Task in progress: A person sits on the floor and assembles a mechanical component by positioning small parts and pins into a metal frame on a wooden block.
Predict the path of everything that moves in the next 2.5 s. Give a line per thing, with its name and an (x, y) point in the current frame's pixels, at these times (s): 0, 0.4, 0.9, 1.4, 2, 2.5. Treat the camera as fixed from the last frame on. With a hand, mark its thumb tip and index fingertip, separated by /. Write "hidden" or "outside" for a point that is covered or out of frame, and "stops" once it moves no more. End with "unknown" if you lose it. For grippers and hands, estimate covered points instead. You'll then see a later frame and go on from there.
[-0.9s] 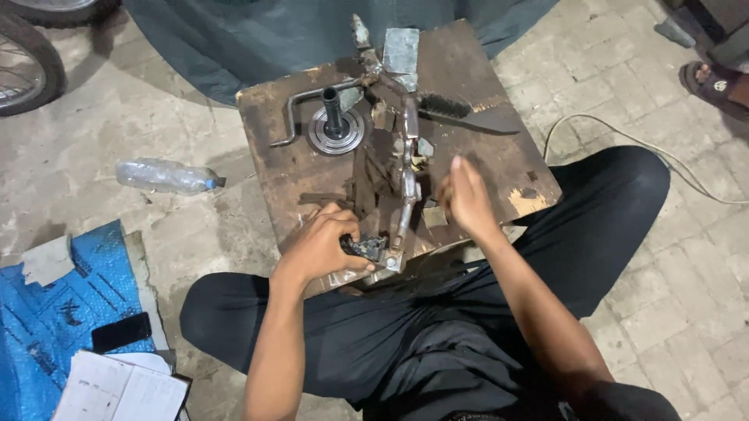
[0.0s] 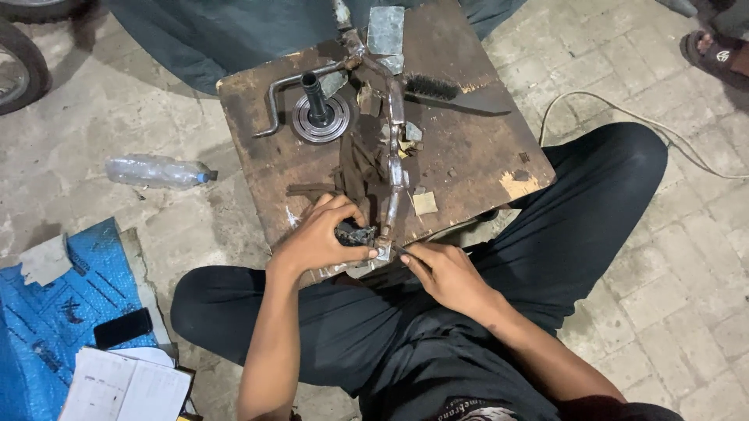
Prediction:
right hand: (410, 254)/(411, 271) (415, 255)/(413, 273) (412, 258)/(406, 260) (404, 260)/(405, 252) stops

